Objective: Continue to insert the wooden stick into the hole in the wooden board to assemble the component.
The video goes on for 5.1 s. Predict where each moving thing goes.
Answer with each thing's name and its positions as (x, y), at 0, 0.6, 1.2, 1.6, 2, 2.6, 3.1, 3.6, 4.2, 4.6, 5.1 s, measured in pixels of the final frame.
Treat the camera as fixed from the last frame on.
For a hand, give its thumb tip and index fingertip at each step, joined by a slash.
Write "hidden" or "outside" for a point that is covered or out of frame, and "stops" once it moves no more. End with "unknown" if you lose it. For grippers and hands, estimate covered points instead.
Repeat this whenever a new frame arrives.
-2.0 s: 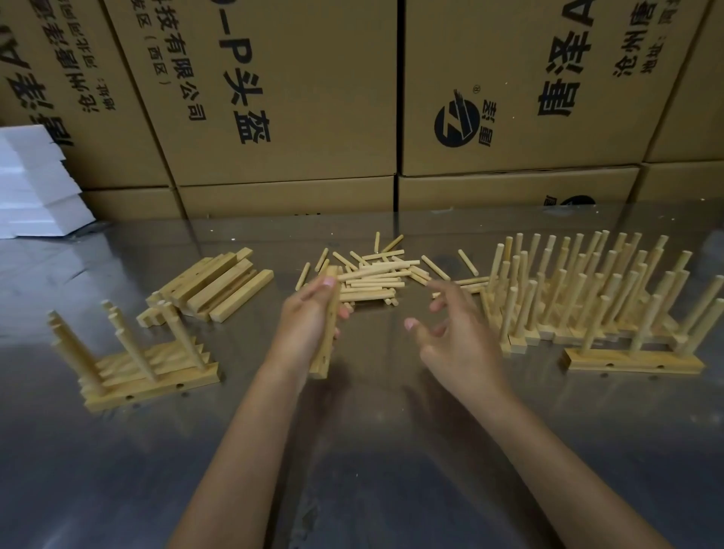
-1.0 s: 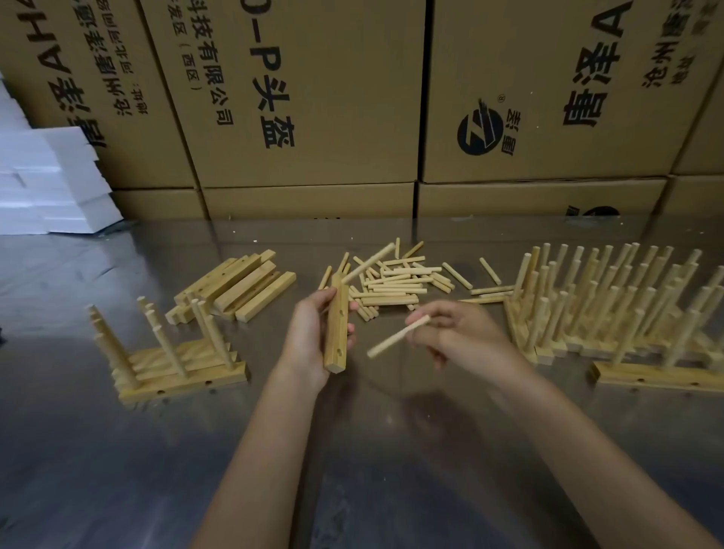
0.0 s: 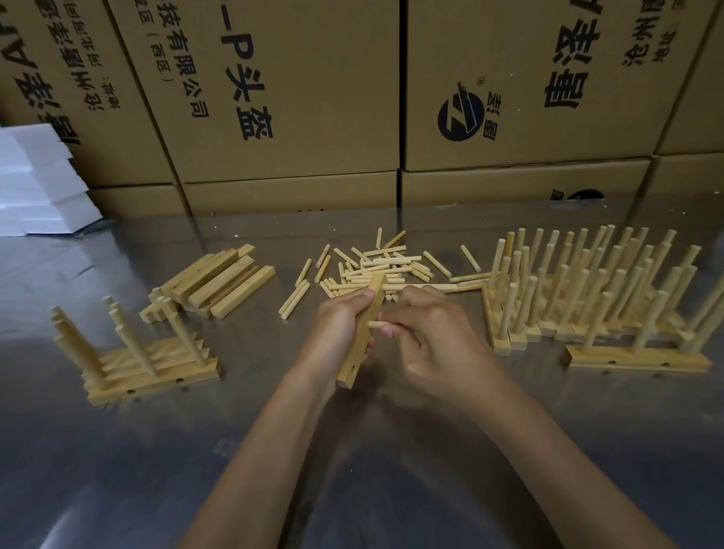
wooden board with one peg already fitted: (362, 331) (367, 335) (279, 315) (264, 311) (268, 311) (311, 315) (316, 316) (318, 317) (315, 307) (351, 300) (510, 371)
thin wooden stick: (387, 326) (402, 331) (283, 268) (256, 260) (264, 261) (323, 270) (333, 273) (344, 284) (327, 266) (357, 258) (514, 331)
thin wooden stick: (296, 301) (296, 301) (296, 301) (299, 315) (301, 329) (341, 313) (330, 330) (336, 336) (343, 308) (397, 287) (583, 334)
left hand: (370, 293)/(386, 298) (375, 297)/(387, 293) (264, 285)/(285, 284) (243, 282)/(265, 280) (247, 282)/(268, 280) (301, 281)/(321, 283) (308, 278)/(327, 282) (307, 282)/(327, 283) (302, 285)/(318, 275) (328, 284)/(334, 275) (470, 376)/(452, 365)
right hand: (386, 323)/(375, 322) (389, 324)/(378, 336) (365, 329)/(353, 316) (277, 326)/(280, 315) (329, 337)/(308, 312) (367, 308)/(346, 306) (346, 328)/(331, 319) (351, 331)/(333, 329) (312, 348)/(336, 331) (377, 333)/(387, 343) (567, 382)/(569, 387)

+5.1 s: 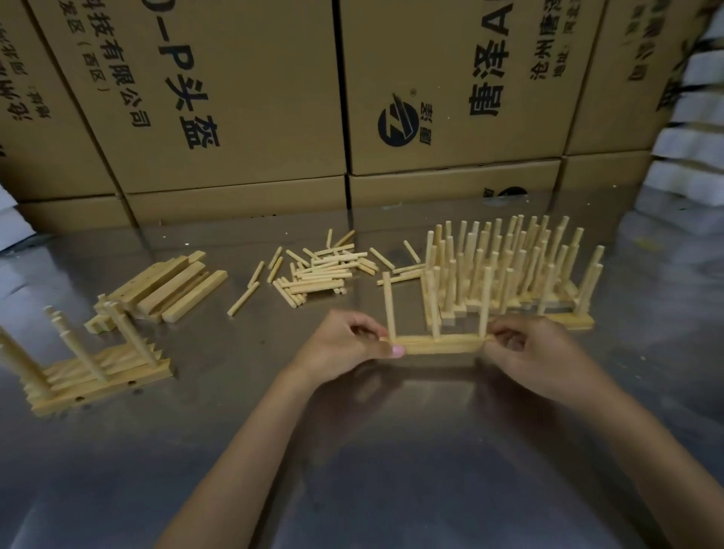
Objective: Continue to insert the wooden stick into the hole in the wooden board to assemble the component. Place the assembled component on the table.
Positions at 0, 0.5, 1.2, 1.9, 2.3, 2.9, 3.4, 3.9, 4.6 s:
wooden board with one peg already fitted: (441, 344) (528, 344) (555, 338) stops
wooden board with holes: (195, 295) (195, 295) (195, 295) (207, 289) (242, 299) (244, 317) (276, 331) (295, 332) (307, 340)
thin wooden stick: (434, 306) (542, 313) (558, 302) stops
thin wooden stick: (486, 302) (593, 309) (604, 303) stops
thin wooden stick: (243, 299) (243, 299) (243, 299) (243, 299) (243, 299) (292, 323) (322, 286) (346, 295) (362, 308)
left hand: (404, 349)/(389, 342) (507, 352)/(485, 339) (413, 322)/(423, 320) (226, 295)/(205, 286) (240, 310)/(233, 290) (232, 297)/(255, 294) (285, 280)/(309, 301) (313, 278)/(334, 285) (330, 286)/(350, 283)
right hand: (483, 346)/(484, 350) (573, 349)/(573, 332) (457, 359)/(463, 368) (311, 327)/(306, 329) (315, 325)/(308, 328) (296, 332)/(306, 329) (343, 297)/(324, 284) (354, 300)/(351, 303) (359, 302)/(359, 326)

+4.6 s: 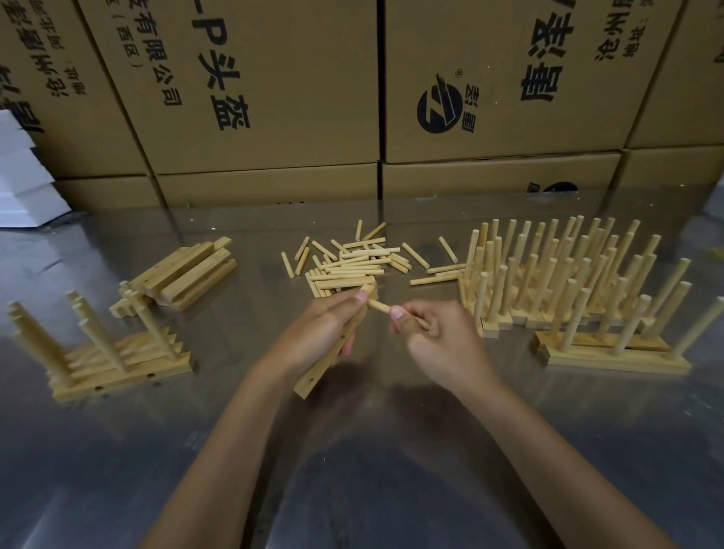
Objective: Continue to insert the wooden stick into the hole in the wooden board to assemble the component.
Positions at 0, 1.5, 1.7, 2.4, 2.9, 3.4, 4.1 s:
wooden board with holes: (334, 343) (310, 310) (319, 309) (329, 315) (277, 311) (273, 312) (294, 310)
thin wooden stick: (397, 314) (356, 253) (369, 253) (379, 266) (290, 252) (284, 255) (317, 250)
thin wooden stick: hidden (340, 307) (351, 299) (362, 306) (297, 271) (291, 272) (324, 278)
thin wooden stick: hidden hidden hidden hidden hidden (336, 279) (318, 332)
left hand: (362, 287)/(384, 285) (318, 265)/(333, 280) (329, 260)/(342, 277) (336, 268)/(355, 282) (269, 284)/(287, 282) (268, 286)/(286, 287) (285, 275)/(305, 281)
right hand: (393, 307)/(392, 334) (346, 309)/(335, 297) (356, 301)/(347, 291) (364, 307)/(351, 302) (378, 292)/(370, 274) (352, 282)/(347, 279) (323, 335)/(309, 327)

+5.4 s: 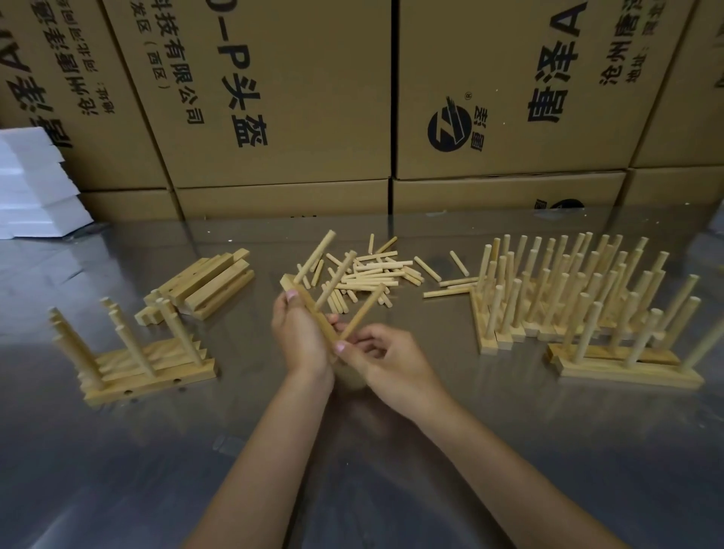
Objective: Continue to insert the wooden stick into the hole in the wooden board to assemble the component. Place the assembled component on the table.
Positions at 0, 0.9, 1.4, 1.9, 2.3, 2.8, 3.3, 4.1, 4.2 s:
wooden board with holes: (316, 317) (536, 387) (603, 378) stops
wooden board with holes: (217, 284) (217, 284) (217, 284) (217, 284) (218, 284) (247, 282) (298, 328) (337, 338) (342, 339)
thin wooden stick: (315, 256) (495, 348) (564, 337) stops
thin wooden stick: (335, 280) (551, 353) (623, 344) stops
thin wooden stick: (362, 312) (616, 361) (694, 353) (683, 350) stops
thin wooden stick: hidden hidden hidden hidden hidden hidden (344, 286) (393, 306) (397, 306)
left hand: (292, 295)/(307, 285) (496, 393)/(480, 379) (554, 377)/(537, 374) (304, 304)/(285, 290) (269, 288)/(232, 271) (279, 287)/(264, 257) (292, 302)/(307, 304) (360, 291)/(373, 289) (367, 294)/(380, 287)
right hand: (331, 346)/(335, 348) (602, 396)/(606, 383) (563, 394)/(593, 426) (380, 342)/(388, 361) (359, 320)/(371, 339) (361, 315)/(364, 321) (352, 296)/(351, 301) (403, 312)/(390, 297) (408, 313)/(395, 305)

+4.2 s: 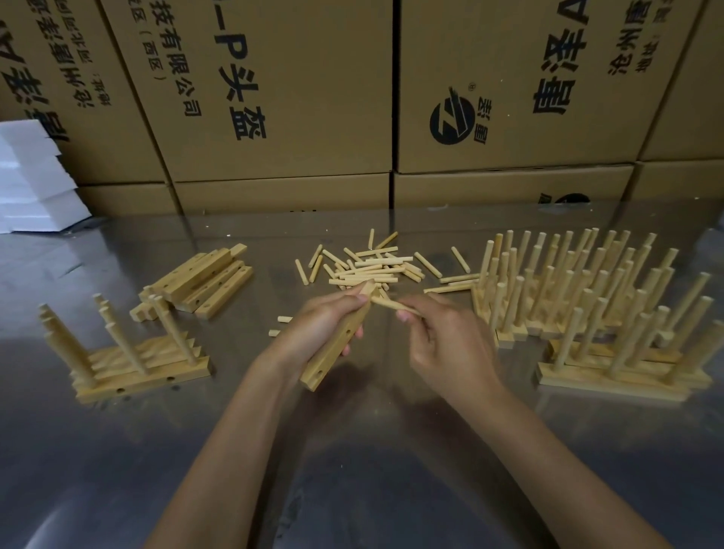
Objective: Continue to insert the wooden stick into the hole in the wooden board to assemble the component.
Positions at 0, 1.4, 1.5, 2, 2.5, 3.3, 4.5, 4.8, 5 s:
wooden board with holes: (337, 338) (351, 347) (353, 345) (360, 345) (355, 347) (257, 313) (335, 327) (312, 322) (272, 314)
thin wooden stick: (395, 304) (419, 311) (422, 309) (429, 314) (426, 316) (284, 250) (390, 277) (356, 273) (302, 257)
thin wooden stick: (286, 319) (286, 319) (286, 319) (286, 319) (286, 319) (303, 317) (368, 316) (355, 304) (305, 283)
left hand: (364, 291)/(377, 284) (377, 304)/(394, 297) (379, 302)/(394, 293) (381, 304)/(396, 293) (379, 306)/(394, 296) (259, 278)/(276, 286) (344, 280)/(357, 275) (313, 274)/(322, 268) (266, 274)/(277, 277)
right hand: (406, 311)/(393, 303) (409, 313)/(408, 313) (413, 309)/(410, 307) (418, 311)/(420, 311) (414, 314)/(415, 313) (315, 318)/(313, 307) (378, 320)/(363, 316) (364, 312)/(378, 272) (355, 334)/(354, 313)

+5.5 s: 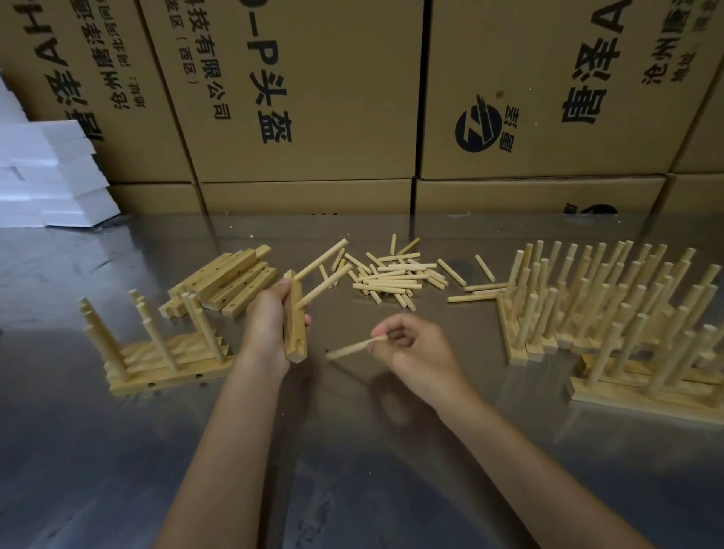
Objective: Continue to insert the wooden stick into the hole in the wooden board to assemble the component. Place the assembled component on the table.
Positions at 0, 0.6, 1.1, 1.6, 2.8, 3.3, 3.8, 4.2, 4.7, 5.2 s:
wooden board with holes: (295, 317) (330, 321) (339, 324) (333, 318) (614, 418) (635, 391) stops
wooden board with holes: (249, 292) (249, 292) (249, 292) (249, 292) (249, 292) (249, 292) (249, 292) (249, 292) (282, 295) (340, 315)
thin wooden stick: (321, 258) (362, 260) (373, 265) (349, 257) (561, 367) (586, 343) (594, 347) stops
thin wooden stick: (325, 284) (364, 288) (376, 297) (361, 284) (635, 382) (653, 356) stops
thin wooden stick: (358, 346) (375, 348) (370, 353) (372, 344) (717, 400) outside (720, 366) stops
left hand: (287, 281)/(299, 284) (331, 284)/(345, 286) (336, 283)/(343, 287) (317, 286)/(329, 281) (564, 422)/(539, 399) (587, 389)/(566, 373) (468, 369)/(486, 366) (318, 293)/(296, 274) (292, 296)/(273, 289) (353, 303)/(332, 286)
right hand: (369, 346)/(371, 339) (361, 352)/(346, 343) (385, 358)/(357, 357) (375, 335)/(372, 321) (652, 433)/(680, 417) (668, 399)/(711, 394) (524, 411)/(542, 427) (377, 338)/(395, 362) (381, 334)/(400, 358) (396, 323)/(404, 346)

